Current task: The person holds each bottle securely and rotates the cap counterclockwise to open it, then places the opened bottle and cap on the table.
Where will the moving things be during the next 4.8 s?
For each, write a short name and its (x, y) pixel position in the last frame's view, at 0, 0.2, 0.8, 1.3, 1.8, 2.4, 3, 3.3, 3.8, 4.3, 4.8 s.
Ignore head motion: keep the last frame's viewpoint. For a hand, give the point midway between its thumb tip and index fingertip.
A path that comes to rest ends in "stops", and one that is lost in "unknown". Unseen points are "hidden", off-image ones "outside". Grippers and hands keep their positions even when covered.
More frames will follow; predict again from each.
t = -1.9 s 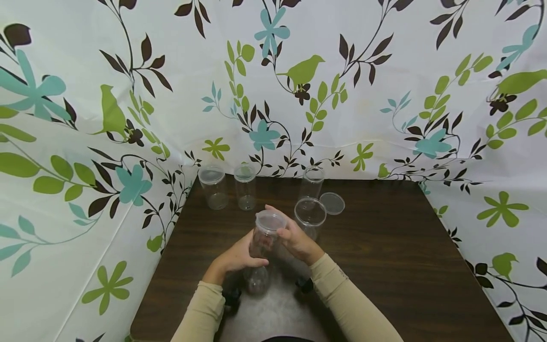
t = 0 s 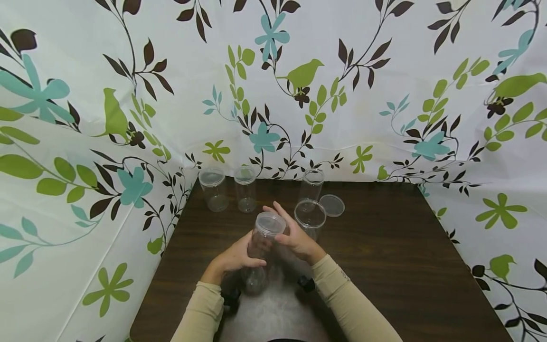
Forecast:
tall clear plastic bottle: (260, 255) (256, 246) (258, 244) (262, 252) (258, 248) (253, 239) (259, 250) (261, 252) (254, 244) (254, 241) (261, 252)
translucent round screw cap: (270, 223) (263, 216) (269, 220) (272, 225) (266, 219) (261, 214) (270, 223) (270, 224) (260, 216) (261, 216) (270, 227)
left hand: (264, 249) (259, 242) (261, 241) (266, 247) (261, 242) (256, 238) (264, 246) (264, 246) (256, 240) (256, 239) (264, 248)
right hand: (272, 219) (271, 219) (265, 224) (265, 226) (271, 222) (265, 225) (263, 224) (265, 223) (270, 221) (264, 224) (262, 230)

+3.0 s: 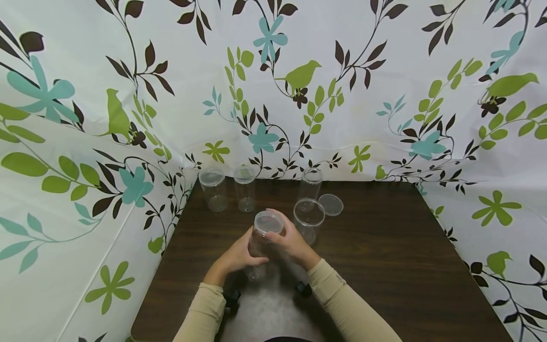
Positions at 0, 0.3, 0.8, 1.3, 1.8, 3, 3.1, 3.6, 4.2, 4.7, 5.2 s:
tall clear plastic bottle: (259, 248) (261, 250) (253, 242) (254, 239) (261, 250) (250, 243) (251, 243) (258, 248) (257, 248) (249, 240) (251, 242)
translucent round screw cap: (269, 221) (269, 222) (259, 215) (261, 215) (269, 225) (256, 214) (257, 215) (266, 222) (265, 220) (252, 214) (258, 216)
left hand: (264, 245) (264, 244) (256, 238) (256, 238) (263, 246) (253, 238) (254, 239) (262, 245) (260, 243) (251, 237) (255, 240)

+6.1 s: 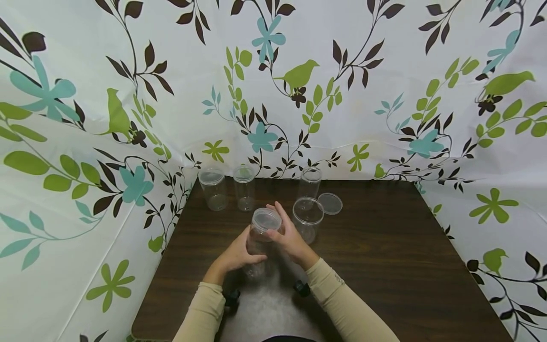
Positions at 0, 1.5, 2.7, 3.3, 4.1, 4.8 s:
tall clear plastic bottle: (258, 247) (259, 247) (262, 248) (257, 248) (253, 229) (258, 210)
translucent round screw cap: (267, 219) (268, 221) (271, 222) (278, 214) (349, 196) (334, 234)
left hand: (261, 243) (263, 243) (265, 242) (262, 246) (250, 228) (255, 210)
right hand: (268, 216) (265, 218) (263, 223) (273, 212) (349, 195) (332, 236)

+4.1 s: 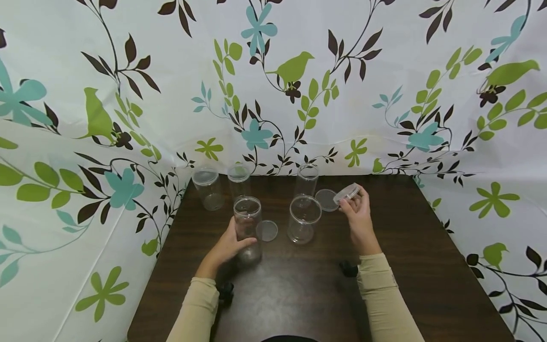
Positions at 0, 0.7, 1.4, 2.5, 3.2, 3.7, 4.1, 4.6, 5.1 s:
tall clear plastic bottle: (249, 230) (253, 210) (272, 194) (276, 189) stops
translucent round screw cap: (347, 194) (333, 232) stops
tall clear plastic bottle: (241, 186) (241, 186) (241, 186) (241, 186) (241, 186) (241, 186) (243, 192) (240, 201) (243, 231)
translucent round screw cap: (238, 172) (238, 172) (238, 172) (238, 172) (238, 172) (238, 172) (241, 176) (236, 184) (245, 201)
left hand: (246, 229) (251, 211) (267, 196) (270, 191) (243, 213) (231, 192) (236, 191) (234, 200) (237, 228)
right hand: (347, 194) (331, 234) (331, 235) (331, 233) (331, 233) (332, 234) (331, 234) (332, 235) (341, 215)

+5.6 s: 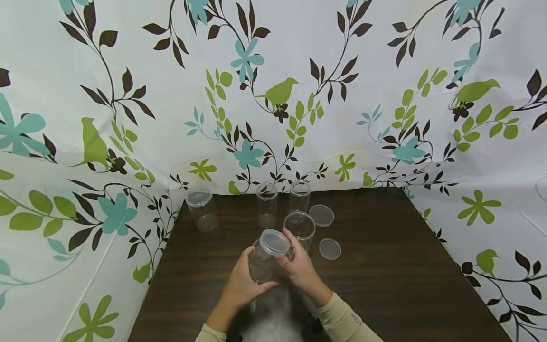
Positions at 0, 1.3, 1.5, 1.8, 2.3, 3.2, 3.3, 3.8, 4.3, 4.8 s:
tall clear plastic bottle: (261, 269) (268, 288) (267, 283) (253, 266) (258, 270) (256, 271) (253, 268) (254, 263) (256, 285) (252, 279)
translucent round screw cap: (275, 241) (281, 250) (279, 245) (261, 234) (270, 239) (263, 235) (259, 233) (261, 233) (262, 248) (258, 242)
left hand: (263, 269) (276, 285) (272, 279) (257, 263) (261, 266) (260, 267) (257, 263) (256, 261) (261, 283) (257, 276)
right hand: (277, 242) (274, 249) (280, 244) (274, 245) (267, 242) (272, 241) (271, 242) (261, 241) (258, 251) (263, 243)

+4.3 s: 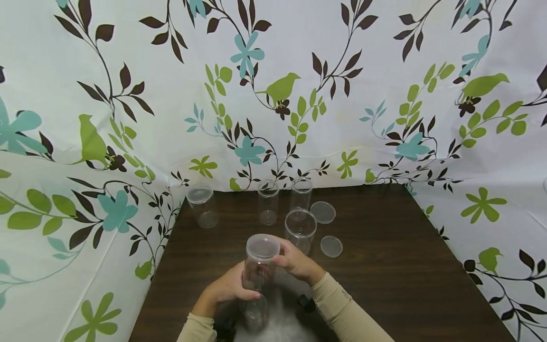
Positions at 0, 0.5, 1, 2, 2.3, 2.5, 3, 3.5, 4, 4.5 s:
tall clear plastic bottle: (256, 283) (253, 277) (250, 258) (255, 268) (249, 264) (246, 258) (250, 259) (256, 274) (253, 271) (245, 257)
translucent round screw cap: (263, 247) (259, 241) (258, 229) (265, 236) (255, 229) (250, 226) (257, 229) (264, 241) (260, 236) (248, 225)
left hand: (262, 281) (258, 274) (253, 256) (260, 265) (253, 260) (248, 254) (253, 256) (260, 269) (256, 266) (246, 254)
right hand: (259, 250) (264, 242) (266, 235) (264, 231) (265, 232) (265, 234) (258, 234) (256, 245) (262, 237) (256, 238)

